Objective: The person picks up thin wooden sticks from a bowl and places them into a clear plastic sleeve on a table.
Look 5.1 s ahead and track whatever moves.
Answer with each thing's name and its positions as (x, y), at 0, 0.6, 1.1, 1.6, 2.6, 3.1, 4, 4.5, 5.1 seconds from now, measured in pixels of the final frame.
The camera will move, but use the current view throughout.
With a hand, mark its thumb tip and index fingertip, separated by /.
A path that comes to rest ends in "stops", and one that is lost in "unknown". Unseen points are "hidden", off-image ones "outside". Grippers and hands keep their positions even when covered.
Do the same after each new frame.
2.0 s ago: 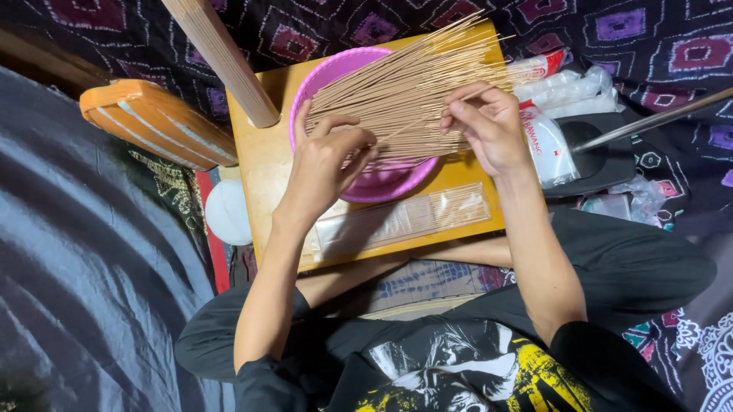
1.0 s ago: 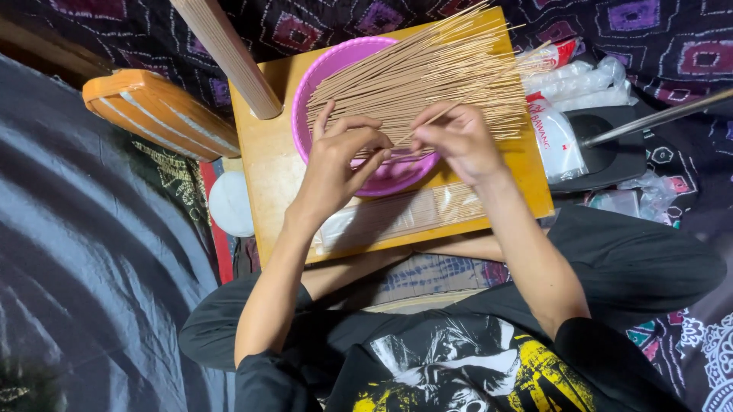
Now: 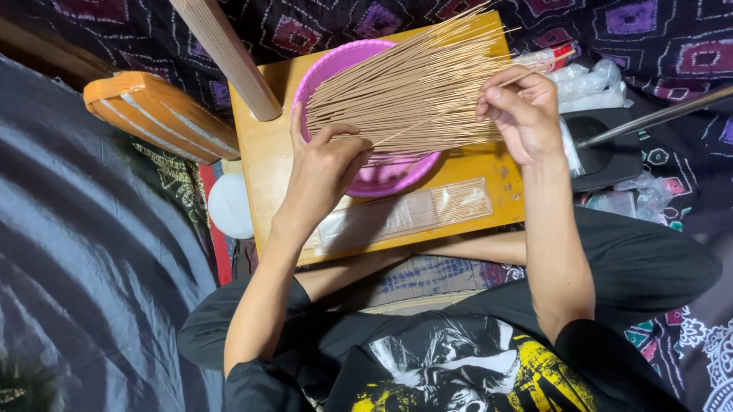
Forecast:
thin wooden incense stick: (470, 101) (436, 117) (446, 115) (419, 115) (400, 116) (381, 94) (370, 112) (443, 86) (384, 118)
left hand: (367, 156)/(371, 149) (342, 161)/(342, 156) (358, 160)/(356, 158) (361, 169)/(361, 168) (405, 123)/(414, 118) (361, 67)/(370, 65) (405, 119)/(401, 117) (275, 93)/(292, 102) (392, 118)/(388, 114)
right hand: (484, 98)/(486, 84) (507, 85)/(505, 77) (443, 113)/(441, 104) (539, 49)/(536, 39) (419, 159)/(411, 152) (430, 171)/(430, 163) (443, 133)/(436, 128) (504, 122)/(501, 113) (450, 166)/(445, 156)

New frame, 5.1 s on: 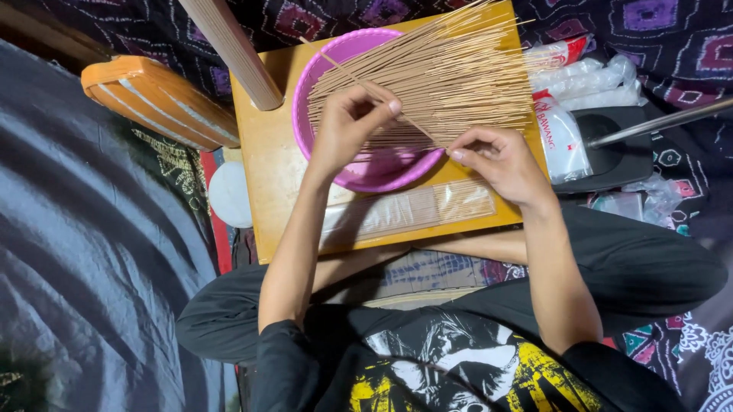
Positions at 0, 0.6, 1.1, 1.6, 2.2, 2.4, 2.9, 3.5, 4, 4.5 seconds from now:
thin wooden incense stick: (389, 108) (366, 113) (384, 119) (418, 125) (385, 107) (400, 146) (388, 114) (488, 114) (452, 120) (447, 120)
left hand: (397, 108)/(394, 104) (415, 129)/(411, 120) (361, 114)/(359, 110) (349, 123)/(345, 118) (415, 142)/(408, 137) (368, 84)/(367, 84) (413, 163)/(411, 156) (392, 158)/(392, 160) (371, 162)/(368, 159) (372, 171)/(372, 164)
right hand: (455, 159)/(450, 149) (429, 136)/(422, 131) (456, 129)/(447, 128) (481, 128)/(474, 126) (434, 177)/(428, 172) (438, 205)/(431, 203) (415, 175)/(412, 167) (416, 145)/(414, 136) (470, 114)/(473, 100) (459, 109)/(459, 99)

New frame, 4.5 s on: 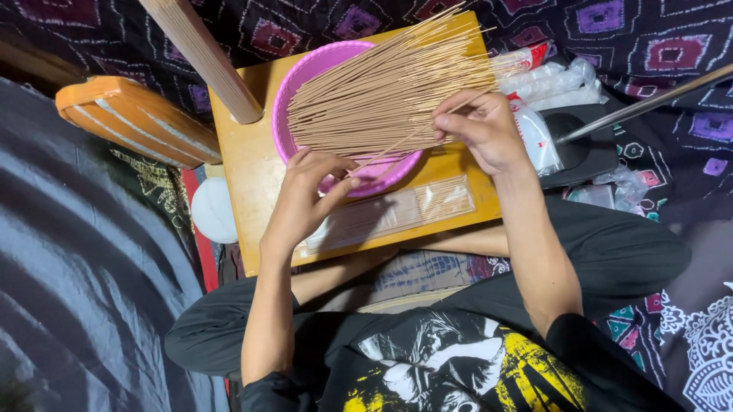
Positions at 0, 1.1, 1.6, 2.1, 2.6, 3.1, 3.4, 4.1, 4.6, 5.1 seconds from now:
thin wooden incense stick: (426, 129) (376, 104) (350, 115) (370, 85) (342, 111) (396, 76) (365, 77) (351, 118) (334, 118) (329, 126)
left hand: (356, 181)/(356, 174) (368, 84)/(379, 79) (305, 44)/(317, 34) (387, 118)/(389, 105) (291, 15)/(306, 7) (404, 145)/(403, 139) (386, 124)/(384, 120) (330, 102)/(330, 112) (338, 112)/(336, 119) (329, 123)/(327, 126)
right hand: (438, 118)/(438, 109) (408, 185)/(403, 178) (400, 197)/(398, 190) (397, 164)/(392, 163) (388, 207)/(385, 201) (395, 160)/(394, 156) (392, 167)/(390, 164) (413, 150)/(404, 146) (398, 143)/(386, 135) (394, 137)/(385, 131)

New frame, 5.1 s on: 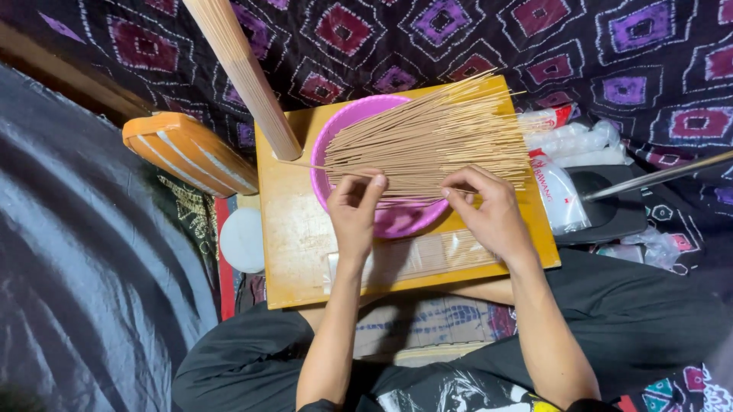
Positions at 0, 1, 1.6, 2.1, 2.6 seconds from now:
thin wooden incense stick: (384, 180) (372, 194) (377, 189) (378, 209) (430, 178)
left hand: (385, 177)/(382, 180) (294, 190)/(298, 186) (400, 195)/(394, 193) (340, 161)/(342, 162) (443, 207)/(439, 201)
right hand: (446, 193)/(438, 188) (434, 190)/(426, 188) (431, 206)/(424, 203) (424, 256)/(416, 251) (441, 248)/(437, 238)

